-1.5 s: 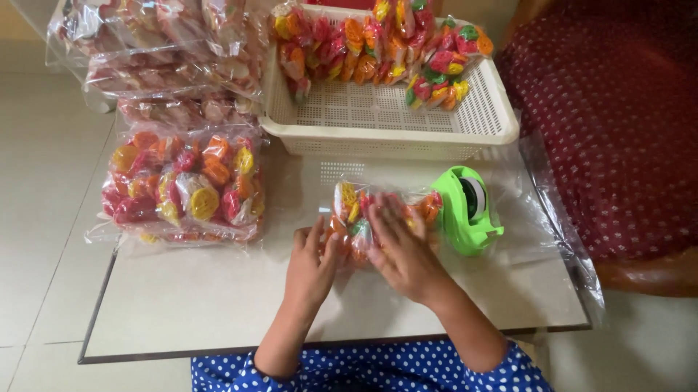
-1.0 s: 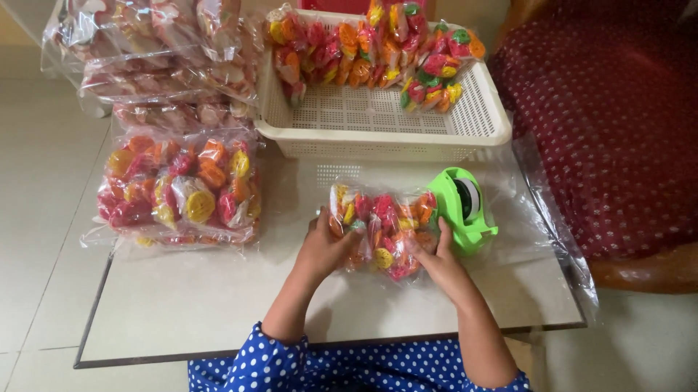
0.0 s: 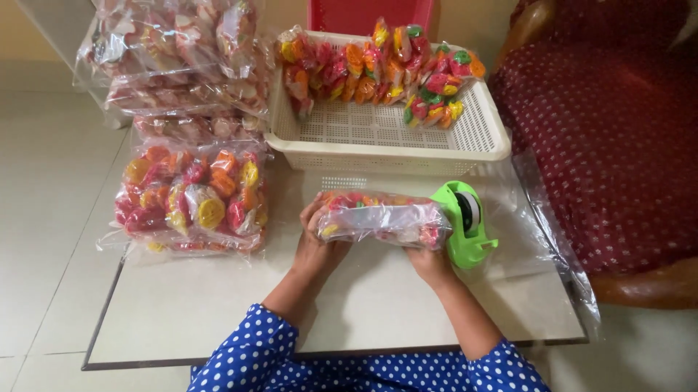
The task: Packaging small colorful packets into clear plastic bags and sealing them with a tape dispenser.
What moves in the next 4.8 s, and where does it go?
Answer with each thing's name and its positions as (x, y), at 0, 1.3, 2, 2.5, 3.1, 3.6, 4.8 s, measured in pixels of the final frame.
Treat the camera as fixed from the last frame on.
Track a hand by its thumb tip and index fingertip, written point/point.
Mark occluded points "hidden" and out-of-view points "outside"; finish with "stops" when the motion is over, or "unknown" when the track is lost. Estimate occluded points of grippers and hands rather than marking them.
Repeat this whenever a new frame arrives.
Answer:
clear bag filled with colorful packets: (384, 220) (366, 239) (372, 243) (371, 243) (342, 219) (220, 174) (206, 167)
left hand: (354, 225)/(337, 215) (341, 227)/(316, 200) (333, 223)/(308, 215) (335, 221)/(328, 215) (293, 195)/(264, 168) (137, 135)/(104, 127) (167, 143)/(154, 123)
right hand: (397, 231)/(404, 222) (395, 234)/(394, 207) (420, 222)/(432, 213) (407, 229)/(425, 217) (388, 212)/(404, 185) (243, 155)/(279, 129) (222, 169)/(248, 128)

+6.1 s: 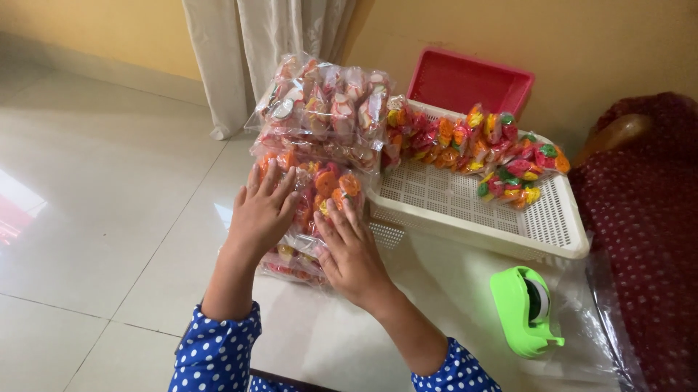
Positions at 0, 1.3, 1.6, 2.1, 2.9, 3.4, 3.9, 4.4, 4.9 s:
clear bag filled with colorful packets: (309, 201) (293, 206) stops
clear plastic bag: (591, 327) (591, 327) (591, 327) (597, 342) (570, 337) (545, 340) (493, 283) (470, 329) (430, 317)
left hand: (296, 193)/(294, 169) (452, 290)/(467, 281) (483, 321)/(494, 317) (534, 307)/(544, 294) (507, 280)/(511, 263) (543, 321)/(560, 306) (430, 240)/(428, 220) outside (442, 303)/(440, 294)
right hand: (316, 248)/(313, 213) (472, 284)/(478, 255) (570, 310)/(578, 297) (541, 298)/(549, 297) (540, 310)/(538, 298) (582, 354)/(581, 338) (558, 328)/(573, 297) (594, 304)/(514, 287) (504, 299)/(508, 290)

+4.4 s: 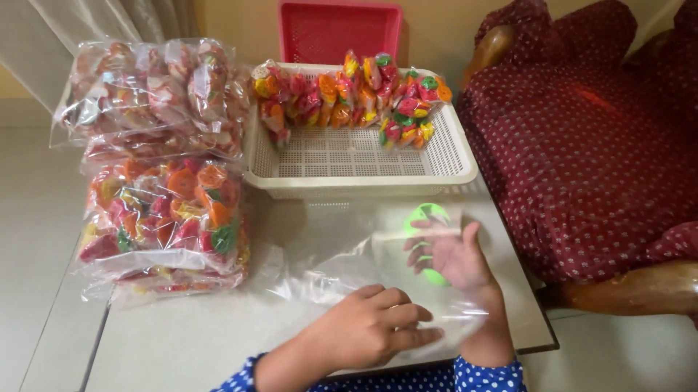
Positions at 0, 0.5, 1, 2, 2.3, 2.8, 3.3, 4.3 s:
clear plastic bag: (376, 283) (355, 279) (356, 263) (359, 277) (379, 268) (344, 247) stops
small yellow, pink and green packet: (393, 133) (393, 133) (393, 133) (393, 133) (393, 133) (393, 133) (391, 131) (405, 187)
left hand: (416, 332)/(440, 333) (353, 264)/(353, 255) (380, 264)/(374, 250) (400, 284)/(417, 270) (424, 332)/(425, 331) (356, 275)/(369, 264) (372, 266)/(377, 266) (355, 240)/(359, 235)
right hand: (476, 224)/(412, 228) (417, 239)/(421, 230) (427, 230)/(428, 228) (412, 273)/(400, 256) (396, 261)/(381, 253) (410, 292)/(387, 285) (391, 134)/(387, 132) (428, 187)/(433, 191)

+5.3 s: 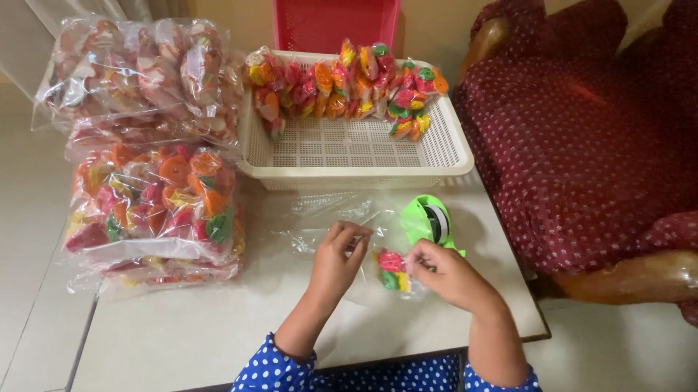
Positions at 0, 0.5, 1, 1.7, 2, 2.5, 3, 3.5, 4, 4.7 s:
clear plastic bag: (344, 245) (339, 239) (340, 239) (344, 234) (347, 233) (339, 231) (339, 231) (339, 230) (340, 228) (348, 240)
small yellow, pink and green packet: (395, 272) (382, 147) (373, 138) (385, 130) (388, 131) (386, 123) (372, 115) (368, 126) stops
small green, red and yellow packet: (410, 127) (410, 127) (410, 127) hidden hidden hidden hidden (401, 125) (405, 137) (382, 265)
left hand: (367, 240)/(370, 234) (360, 254)/(364, 252) (358, 255)/(363, 254) (358, 261)/(363, 258) (358, 262)/(363, 259) (360, 260)/(363, 259) (358, 259)/(362, 259) (360, 261)/(363, 260) (357, 252)/(364, 252) (369, 242)/(374, 234)
right hand: (411, 266)/(410, 264) (402, 151)/(404, 148) (405, 139)/(407, 132) (389, 113)/(386, 114) (377, 102)/(382, 108) (390, 104)/(385, 100) (379, 99)/(383, 105) (395, 129)/(412, 124) (412, 135)/(414, 132) (392, 271)/(382, 256)

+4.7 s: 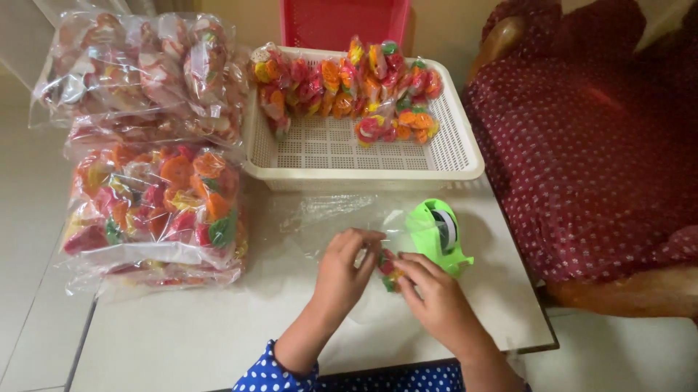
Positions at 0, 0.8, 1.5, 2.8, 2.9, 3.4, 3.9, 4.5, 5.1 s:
clear plastic bag: (354, 245) (387, 291) (354, 285) (372, 281) (370, 282) (378, 274) (377, 258) (369, 252) (373, 287)
small green, red and yellow packet: (389, 271) (339, 229) (323, 215) (309, 203) (311, 202) (316, 199) (329, 202) (330, 199) (343, 217)
small orange and pink packet: (416, 122) (416, 122) (416, 122) (416, 122) (416, 122) (416, 122) (410, 119) (419, 115) (453, 239)
left hand: (377, 247)/(382, 239) (444, 391)/(442, 385) (321, 206)/(324, 210) (318, 203)/(317, 212) (320, 201)/(315, 208) (326, 201)/(317, 204) (337, 201)/(317, 195) (338, 199)/(312, 188) (371, 309)/(370, 290)
right hand: (400, 278)/(390, 262) (350, 245)/(361, 220) (329, 225)/(337, 207) (369, 287)/(351, 255) (398, 303)/(368, 279) (449, 237)/(436, 240) (413, 136)/(417, 123) (424, 115)/(426, 112) (479, 241)/(461, 230)

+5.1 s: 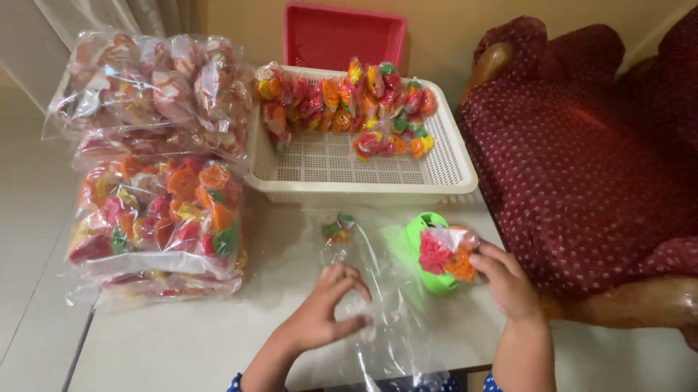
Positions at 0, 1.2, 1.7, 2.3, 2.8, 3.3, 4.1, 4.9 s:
clear plastic bag: (371, 299) (381, 288) (385, 286) (368, 281) stops
small green, red and yellow packet: (338, 229) (338, 229) (344, 235) (338, 218) (331, 221) (325, 218) (313, 211) (314, 210)
small orange and pink packet: (448, 253) (372, 265) (371, 232) (370, 215) (367, 212) (364, 214) (356, 210) (345, 213)
left hand: (369, 321)/(368, 303) (412, 344)/(408, 340) (333, 252)/(332, 238) (318, 232)/(305, 212) (320, 226)/(307, 207) (321, 218)/(313, 204) (319, 223)/(320, 209) (317, 214)/(322, 207)
right hand: (473, 255)/(456, 244) (378, 281)/(374, 275) (379, 233)/(383, 223) (355, 235)/(350, 235) (342, 224)/(343, 222) (330, 223)/(335, 211) (350, 222)/(351, 218) (335, 210)/(347, 203)

